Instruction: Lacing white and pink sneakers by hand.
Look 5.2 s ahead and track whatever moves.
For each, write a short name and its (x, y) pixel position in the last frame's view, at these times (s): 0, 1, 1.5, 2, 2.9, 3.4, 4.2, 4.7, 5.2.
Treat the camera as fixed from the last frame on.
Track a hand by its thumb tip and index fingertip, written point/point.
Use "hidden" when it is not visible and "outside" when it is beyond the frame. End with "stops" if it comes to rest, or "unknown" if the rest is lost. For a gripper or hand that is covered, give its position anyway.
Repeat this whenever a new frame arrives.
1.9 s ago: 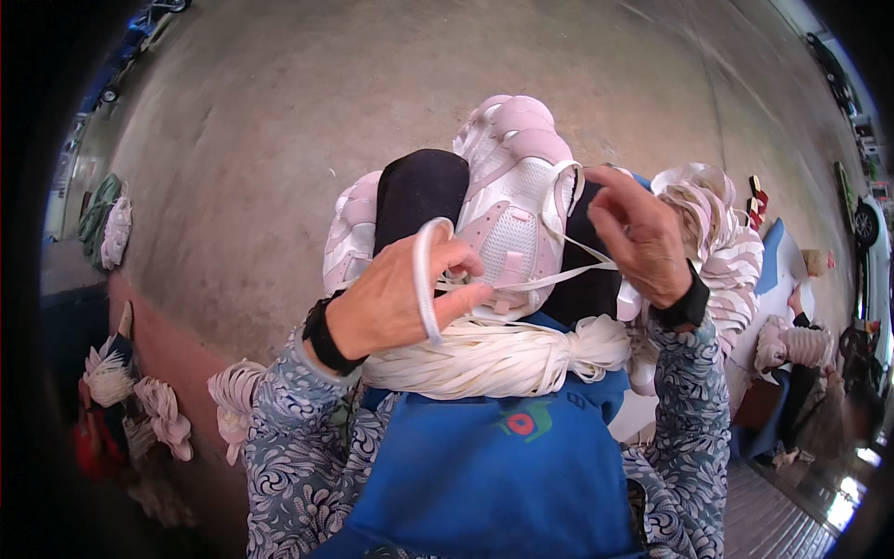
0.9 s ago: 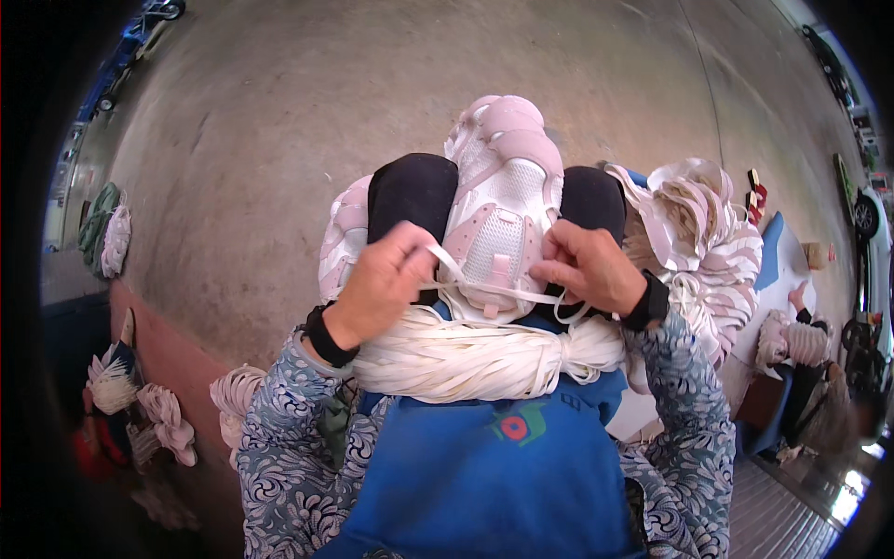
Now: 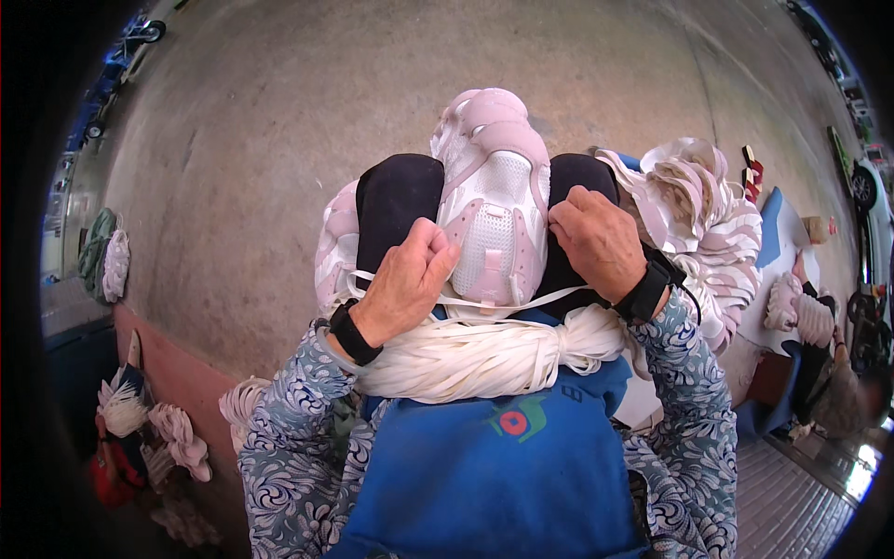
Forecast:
white shoelace: (492, 309) (541, 310) (536, 300) (535, 307) (487, 321) (485, 318) stops
left hand: (456, 250)/(436, 252) (463, 281)/(442, 268) (474, 278)/(452, 249) (479, 283)/(455, 259) (469, 239)/(461, 232) (459, 225)/(449, 221) (473, 230)/(463, 221) (457, 225)/(447, 223) (461, 233)/(447, 224)
right hand: (560, 230)/(556, 214) (546, 247)/(555, 240) (545, 239)/(538, 229) (544, 248)/(543, 250) (518, 232)/(522, 224) (522, 226)/(526, 226) (520, 224)/(526, 227) (515, 222)/(521, 221) (518, 217)/(522, 217)

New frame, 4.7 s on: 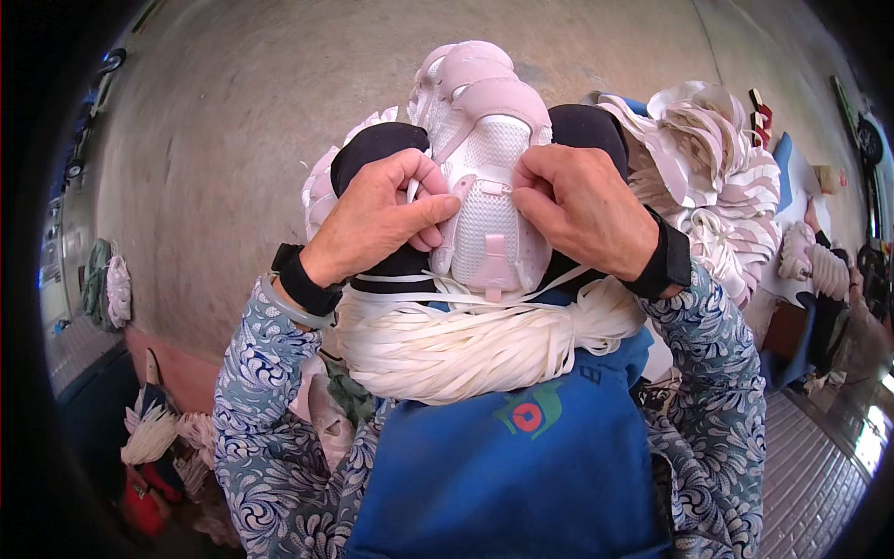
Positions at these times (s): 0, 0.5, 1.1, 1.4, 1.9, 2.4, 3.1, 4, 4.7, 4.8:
left hand: (454, 201)/(443, 199) (460, 209)/(443, 200) (461, 222)/(444, 204) (462, 215)/(448, 201) (490, 194)/(479, 179) (489, 188)/(481, 174) (488, 197)/(476, 183) (480, 195)/(471, 181) (485, 195)/(477, 180) (486, 191)/(478, 179)

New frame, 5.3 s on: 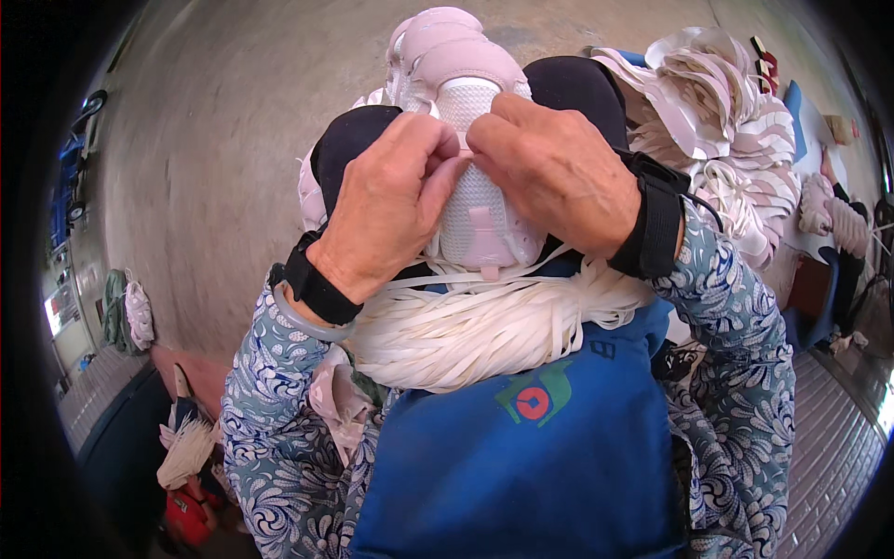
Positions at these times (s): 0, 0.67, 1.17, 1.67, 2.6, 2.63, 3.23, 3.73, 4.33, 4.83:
white shoelace: (489, 278) (486, 277) (523, 184) (510, 193) (470, 167) (475, 165) (459, 174) (431, 208) (593, 155) (424, 150)
white and pink sneaker upper: (472, 162) (468, 163) (474, 166) (464, 178) (474, 171) (478, 170) (491, 158) (473, 156) (478, 165) (478, 165)
left hand: (461, 166)/(448, 155) (445, 171)/(439, 153) (440, 170)/(436, 160) (421, 185)/(422, 171) (371, 240)/(369, 239) (386, 241)/(383, 239) (397, 244)/(391, 245) (426, 225)/(416, 225) (351, 187)/(364, 183) (371, 142)/(408, 135)
right hand: (502, 164)/(492, 146) (479, 163)/(468, 144) (595, 415)/(537, 390) (736, 498)/(744, 499) (550, 323)/(527, 232) (541, 294)/(533, 206) (543, 230)/(535, 153) (469, 218)/(449, 190) (407, 532)/(430, 484) (443, 178)/(412, 134)

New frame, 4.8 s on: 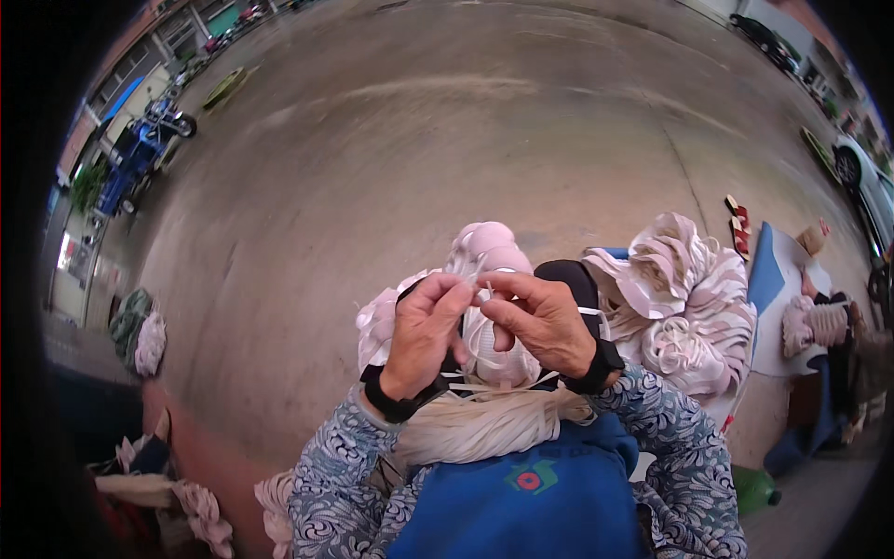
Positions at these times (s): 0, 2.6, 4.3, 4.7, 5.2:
white shoelace: (481, 293) (401, 355) (496, 307) (499, 315) (499, 316)
left hand: (460, 285)/(472, 288) (91, 336)/(90, 318) (308, 295)/(307, 265) (466, 330)/(468, 318) (462, 319)/(462, 315)
right hand: (488, 303)/(476, 286) (561, 331)/(564, 324) (662, 270)/(651, 251) (542, 325)/(539, 310) (543, 327)/(544, 322)

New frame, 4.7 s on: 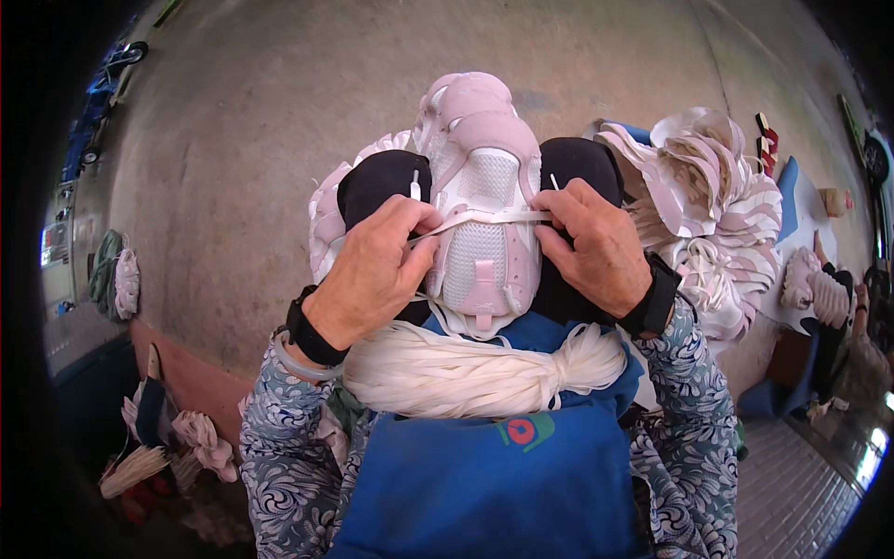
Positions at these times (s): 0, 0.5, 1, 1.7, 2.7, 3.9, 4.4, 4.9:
white shoelace: (483, 217) (482, 219) (477, 216) (481, 215) (489, 215) (500, 212) (514, 206) (490, 199)
white and pink sneaker upper: (487, 224) (487, 224) (487, 224) (485, 224) (490, 227) (497, 221) (510, 226) (486, 230)
left hand: (432, 241)/(435, 221) (426, 222)/(426, 215) (404, 267)/(415, 253) (425, 228)/(428, 219) (461, 205)/(455, 196) (493, 225)/(481, 208) (498, 225)/(491, 205) (479, 231)/(463, 216)
right hand: (547, 234)/(544, 211) (548, 240)/(551, 233) (542, 255)/(540, 249) (538, 229)/(538, 224) (518, 217)/(529, 218) (526, 248)/(529, 219) (535, 247)/(536, 229) (503, 229)/(506, 212)

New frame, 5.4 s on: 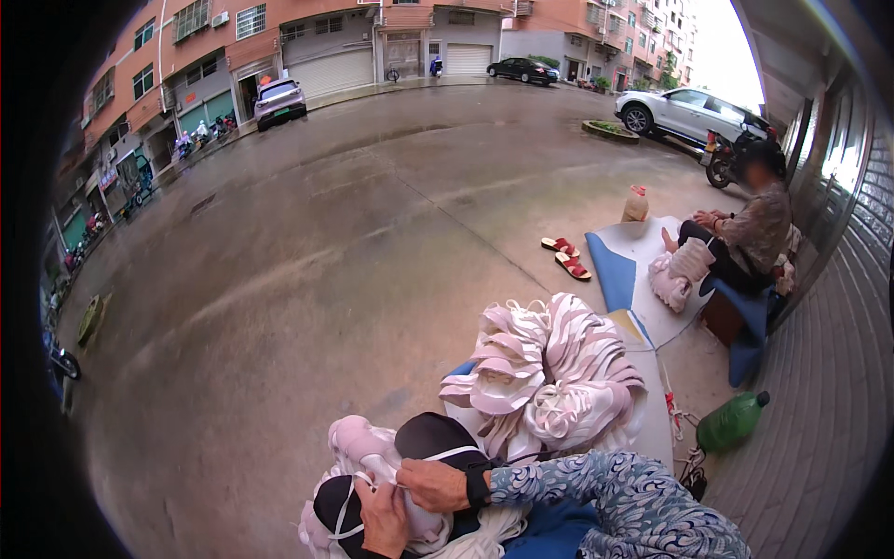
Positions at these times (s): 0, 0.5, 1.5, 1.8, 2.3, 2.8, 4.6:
white shoelace: (393, 479) (368, 482) (381, 480) (375, 481) (359, 478) (376, 476) (378, 473)
left hand: (397, 494)/(391, 490) (390, 500)/(380, 500) (364, 496)/(366, 490) (349, 495)/(354, 491) (270, 508)/(277, 505) (366, 496)/(366, 498) (366, 477)/(364, 478)
right hand: (411, 494)/(405, 484) (391, 496)/(380, 491) (418, 526)/(417, 522) (416, 507)/(394, 502) (414, 482)/(411, 478) (431, 505)/(414, 501) (386, 490)/(393, 478)

